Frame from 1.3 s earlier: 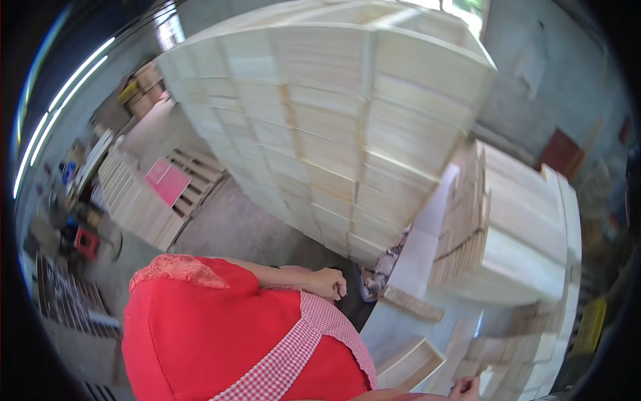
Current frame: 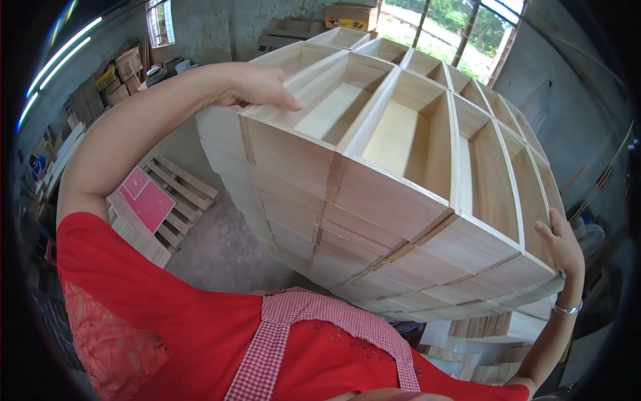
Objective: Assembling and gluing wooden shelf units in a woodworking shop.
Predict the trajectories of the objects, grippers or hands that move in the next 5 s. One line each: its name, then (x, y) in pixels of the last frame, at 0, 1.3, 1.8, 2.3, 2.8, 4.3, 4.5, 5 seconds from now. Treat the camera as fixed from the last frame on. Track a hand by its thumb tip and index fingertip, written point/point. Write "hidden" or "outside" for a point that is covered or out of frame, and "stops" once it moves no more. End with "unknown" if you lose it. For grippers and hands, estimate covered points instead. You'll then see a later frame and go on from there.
row of open wooden boxes: (421, 155) (150, 145) (121, 233) (103, 234) (110, 210) (115, 191) (116, 191) (109, 197)
left hand: (303, 106)/(284, 102) (90, 227)/(92, 233) (89, 292)/(91, 293) (68, 271)/(70, 272) (73, 219)/(74, 219) (86, 183)/(89, 183) stops
right hand: (539, 224)/(548, 226) (193, 78)/(205, 43) (146, 191)/(143, 173) (118, 215)/(119, 199) (110, 234)/(115, 223) (101, 212)/(107, 208) (105, 213)/(110, 209) (98, 213)/(103, 208)

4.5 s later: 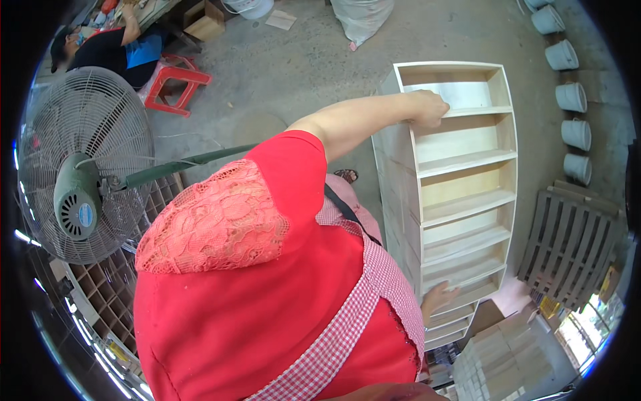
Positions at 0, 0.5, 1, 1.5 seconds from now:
left hand: (434, 119)/(433, 112) (425, 94)/(416, 82) (425, 75)/(430, 66) (428, 78)/(430, 65)
right hand: (448, 279)/(459, 284) (441, 271)/(453, 276) (444, 259)/(456, 264) (444, 260)/(454, 263)

